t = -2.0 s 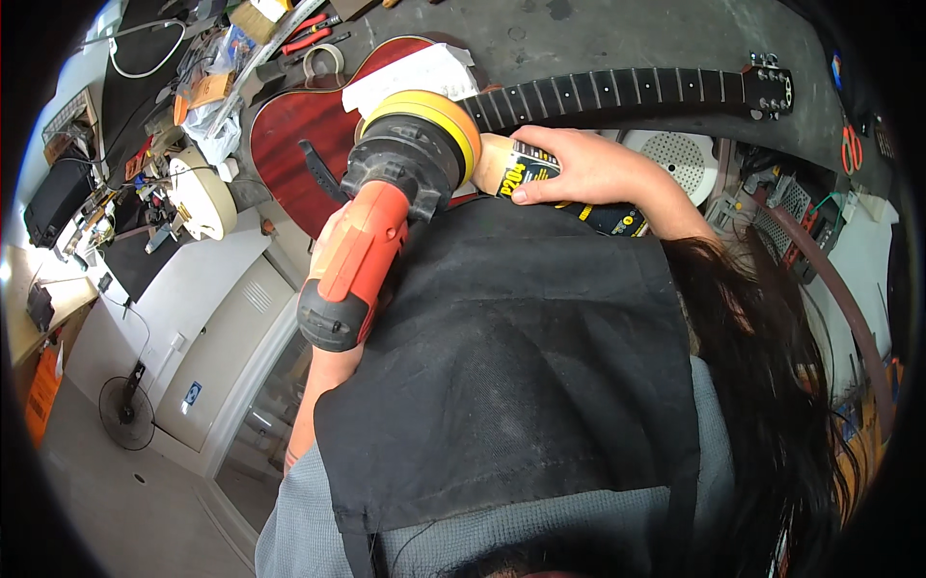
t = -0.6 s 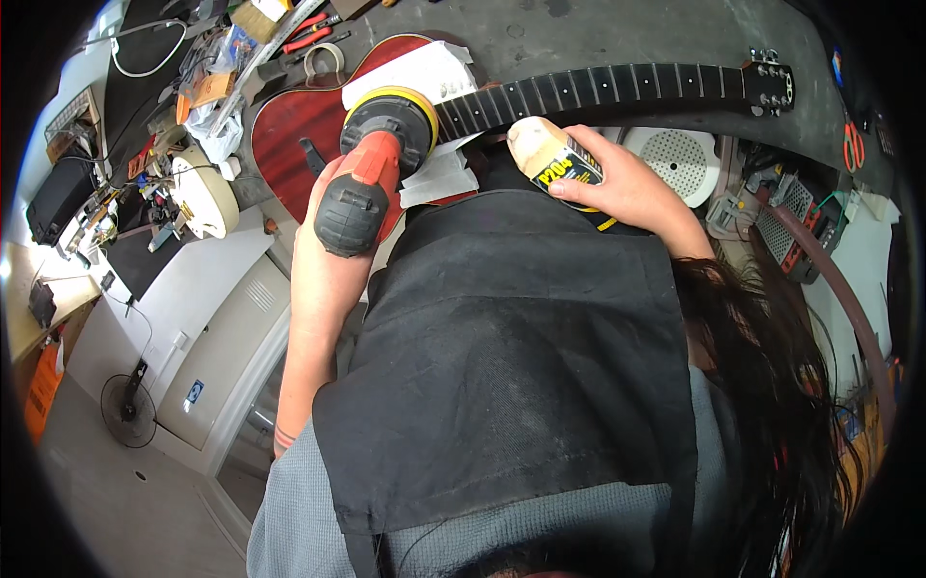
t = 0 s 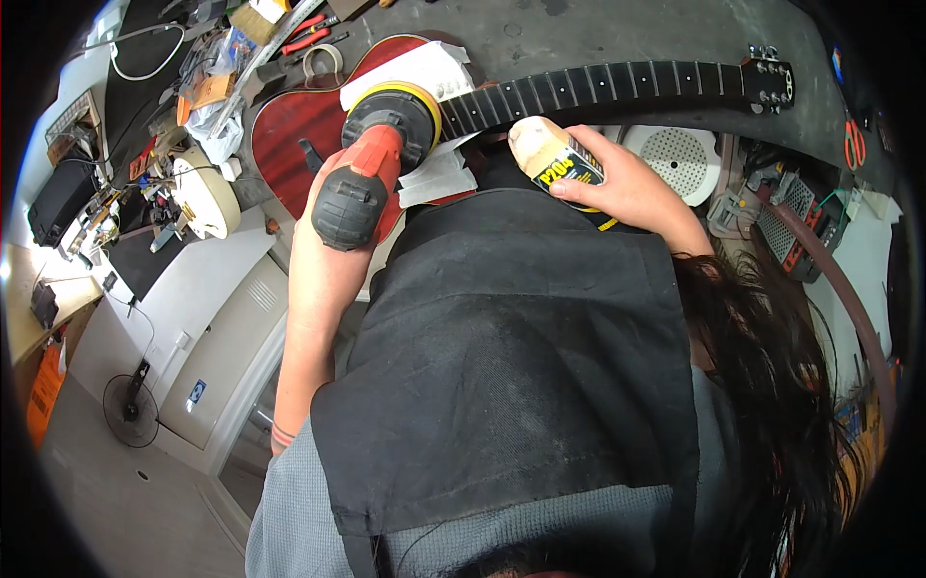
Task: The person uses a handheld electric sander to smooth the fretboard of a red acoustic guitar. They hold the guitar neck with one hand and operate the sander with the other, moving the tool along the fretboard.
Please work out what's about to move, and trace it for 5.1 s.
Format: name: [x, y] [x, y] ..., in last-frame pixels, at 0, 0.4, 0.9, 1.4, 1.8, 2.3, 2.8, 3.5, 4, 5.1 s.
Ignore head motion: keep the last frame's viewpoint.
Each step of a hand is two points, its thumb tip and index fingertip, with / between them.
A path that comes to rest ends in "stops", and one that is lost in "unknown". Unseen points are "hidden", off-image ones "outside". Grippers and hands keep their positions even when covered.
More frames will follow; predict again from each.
red and black electric polisher with yellow pad: [373, 155] [375, 152] [381, 158] [394, 179] [403, 189] [404, 188] [389, 165] [375, 166] [395, 175] [375, 152]
polishing compound bar in black and yellow P204 box: [564, 169] [565, 168] [566, 169] [565, 168] [563, 172] [593, 165] [582, 167] [576, 172] [566, 182] [572, 176]
left hand: [386, 207]/[353, 151] [385, 208]/[358, 153] [392, 212]/[358, 156] [397, 239]/[362, 172] [408, 250]/[367, 180] [409, 251]/[368, 178] [391, 223]/[357, 161] [374, 234]/[359, 183] [396, 252]/[382, 222] [373, 213]/[355, 172]
right hand: [552, 188]/[559, 138] [551, 189]/[560, 141] [553, 188]/[560, 139] [552, 189]/[560, 140] [555, 194]/[556, 144] [576, 174]/[578, 128] [569, 181]/[573, 134] [559, 183]/[562, 138] [543, 197]/[538, 154] [567, 191]/[563, 146]

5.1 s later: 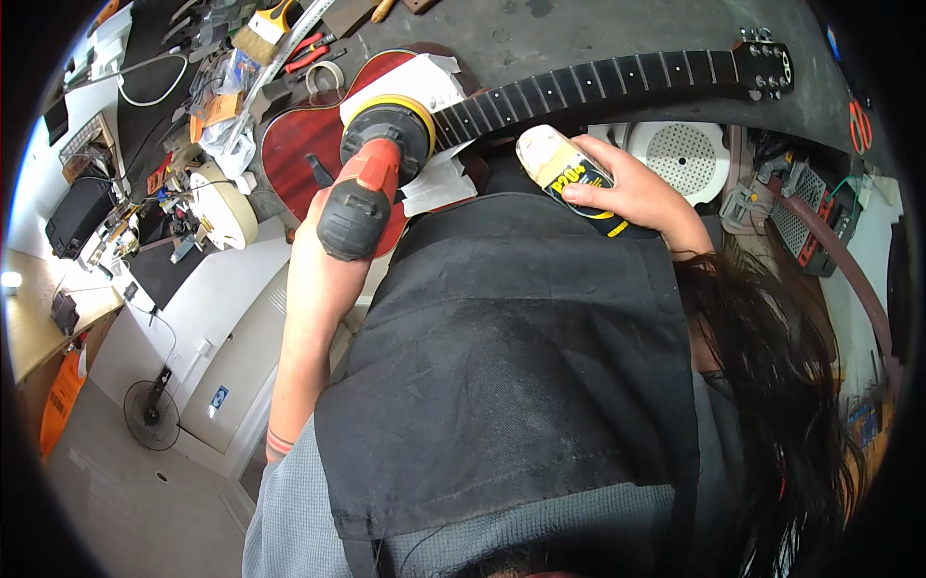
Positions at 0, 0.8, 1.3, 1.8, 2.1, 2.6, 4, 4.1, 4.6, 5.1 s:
red and black electric polisher with yellow pad: [373, 165] [385, 175] [399, 192] [405, 190] [406, 192] [380, 165] [379, 155] [381, 156] [332, 175] [378, 200]
polishing compound bar in black and yellow P204 box: [570, 178] [575, 177] [576, 179] [579, 183] [578, 183] [581, 187] [582, 193] [582, 192] [580, 187] [557, 187]
left hand: [374, 223]/[356, 184] [386, 231]/[366, 197] [394, 252]/[371, 211] [399, 252]/[375, 206] [400, 254]/[380, 208] [380, 227]/[365, 182] [375, 223]/[359, 176] [381, 222]/[361, 177] [344, 247]/[331, 200] [384, 269]/[378, 253]
right hand: [564, 193]/[561, 149] [566, 193]/[563, 148] [567, 195]/[565, 152] [570, 198]/[569, 156] [569, 198]/[570, 157] [572, 201]/[575, 161] [574, 207]/[577, 165] [573, 207]/[576, 164] [570, 206]/[573, 160] [526, 202]/[533, 162]

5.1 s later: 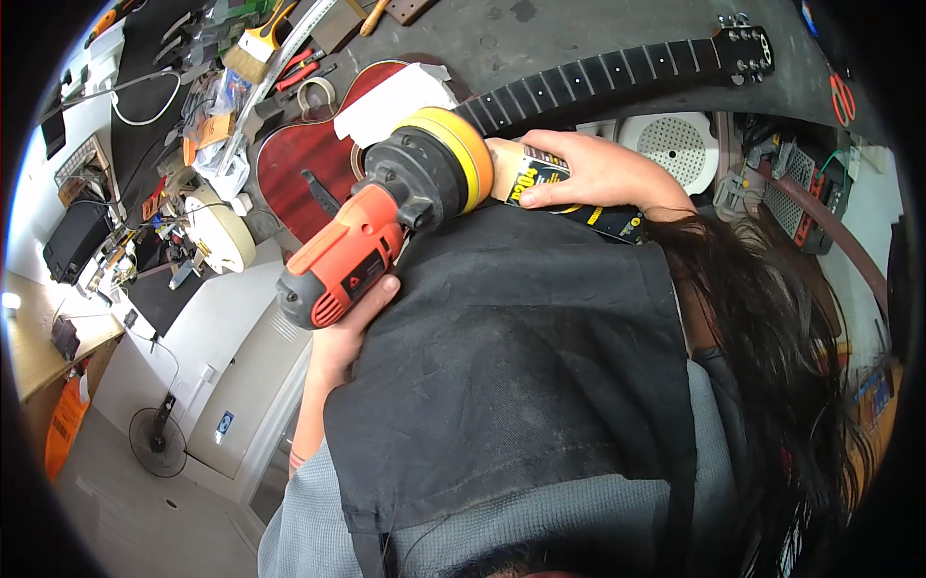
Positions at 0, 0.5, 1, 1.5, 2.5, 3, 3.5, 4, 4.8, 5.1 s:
red and black electric polisher with yellow pad: [376, 211] [364, 204] [378, 178] [376, 177] [391, 181] [407, 197] [391, 175] [392, 181] [409, 245] [380, 210]
polishing compound bar in black and yellow P204 box: [551, 186] [546, 195] [482, 271] [483, 260] [500, 260] [510, 261] [501, 255] [499, 253] [578, 204] [571, 202]
left hand: [386, 279]/[379, 264] [377, 270]/[371, 267] [393, 236]/[376, 187] [395, 232]/[377, 189] [407, 242]/[390, 203] [414, 260]/[393, 215] [404, 237]/[385, 195] [404, 243]/[387, 202] [399, 293]/[394, 252] [381, 289]/[378, 246]
right hand: [523, 203]/[526, 164] [523, 216]/[518, 169] [504, 319]/[401, 175] [496, 309]/[406, 176] [516, 302]/[423, 187] [526, 305]/[439, 208] [513, 298]/[421, 186] [512, 296]/[425, 196] [545, 223]/[532, 180] [551, 227]/[531, 180]

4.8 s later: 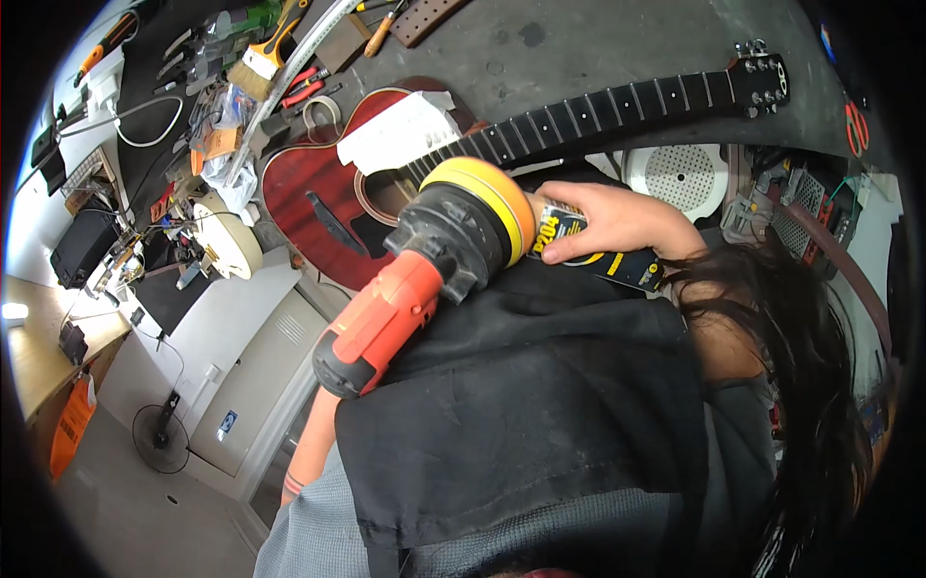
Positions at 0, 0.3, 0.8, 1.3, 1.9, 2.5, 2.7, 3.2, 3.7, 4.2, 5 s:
red and black electric polisher with yellow pad: [412, 275] [384, 239] [393, 204] [397, 203] [409, 215] [423, 233] [422, 230] [401, 207] [414, 226] [349, 245] [362, 237]
polishing compound bar in black and yellow P204 box: [582, 241] [575, 240] [507, 291] [507, 289] [517, 297] [531, 309] [529, 307] [515, 291] [523, 291] [570, 241] [564, 243]
left hand: [402, 321]/[397, 282] [384, 316]/[382, 276] [398, 265]/[383, 218] [405, 267]/[388, 225] [419, 277]/[402, 240] [426, 295]/[406, 248] [423, 293]/[403, 245] [400, 271]/[387, 226] [411, 286]/[398, 244] [377, 317]/[376, 292] [384, 307]/[384, 283]
right hand: [547, 261]/[537, 213] [552, 267]/[536, 214] [513, 341]/[419, 217] [515, 336]/[426, 222] [522, 345]/[443, 236] [538, 346]/[453, 252] [537, 345]/[452, 250] [525, 336]/[431, 227] [531, 334]/[444, 238] [544, 261]/[536, 210] [533, 272]/[526, 221]

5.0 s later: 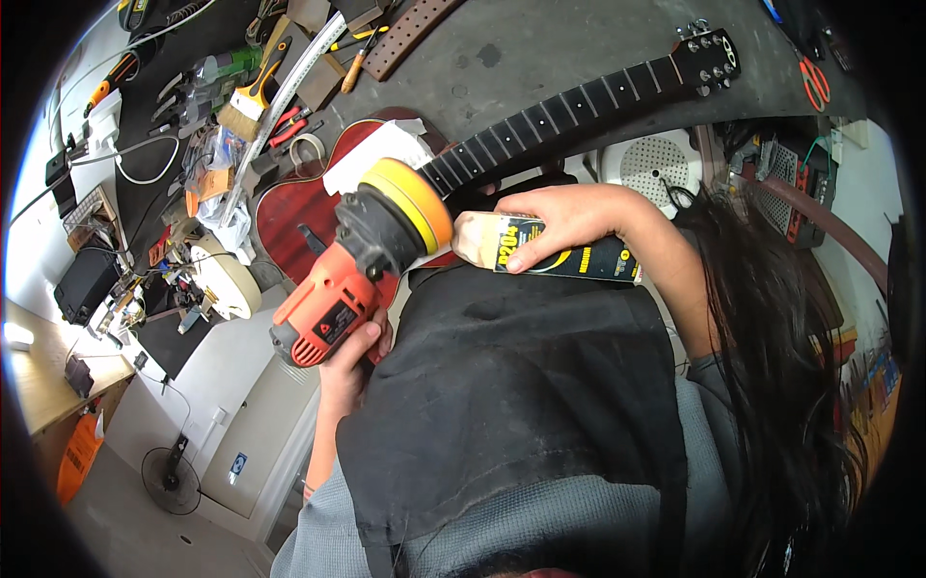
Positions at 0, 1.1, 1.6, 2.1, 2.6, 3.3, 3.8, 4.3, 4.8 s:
red and black electric polisher with yellow pad: [350, 260] [387, 226] [397, 238] [409, 246] [391, 226] [395, 231] [416, 249] [329, 234] [363, 265]
polishing compound bar in black and yellow P204 box: [540, 246] [503, 295] [512, 300] [521, 298] [508, 288] [509, 286] [530, 291] [573, 230] [540, 237]
left hand: [376, 324]/[374, 302] [403, 280]/[386, 242] [414, 291]/[399, 248] [417, 312]/[400, 266] [406, 283]/[389, 242] [407, 292]/[390, 250] [417, 309]/[397, 262] [352, 311]/[343, 280] [380, 341]/[373, 304]
right hand: [512, 275]/[502, 231] [513, 336]/[421, 239] [520, 343]/[433, 249] [530, 344]/[446, 261] [518, 329]/[423, 237] [519, 328]/[429, 245] [539, 338]/[452, 269] [557, 255]/[523, 205] [509, 262]/[500, 221]

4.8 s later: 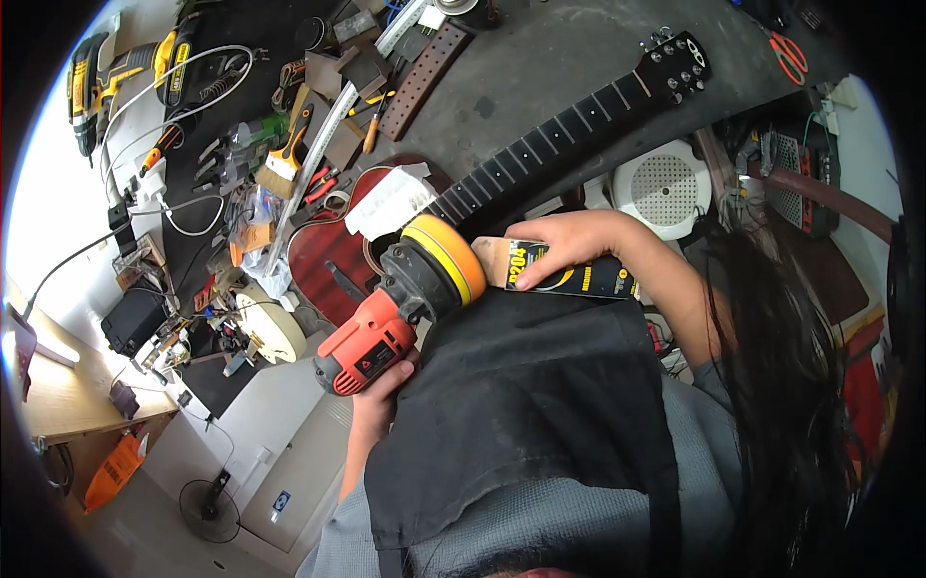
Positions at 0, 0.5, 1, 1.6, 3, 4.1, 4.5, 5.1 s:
red and black electric polisher with yellow pad: [391, 303] [396, 307] [396, 304] [408, 260] [417, 242] [447, 275] [423, 255] [387, 291]
polishing compound bar in black and yellow P204 box: [547, 267] [555, 273] [554, 283] [582, 200] [572, 175] [573, 177] [575, 175] [561, 243]
left hand: [407, 368]/[401, 337] [419, 367]/[413, 338] [418, 356]/[415, 329] [427, 313]/[408, 284] [435, 293]/[411, 261] [464, 318]/[434, 294] [444, 312]/[418, 278] [411, 349]/[416, 310]
right hand: [517, 292]/[512, 256] [521, 301]/[518, 264] [522, 313]/[522, 276] [559, 226]/[534, 181] [545, 184]/[555, 134] [544, 185]/[557, 132] [545, 187]/[555, 136] [533, 271]/[528, 233]

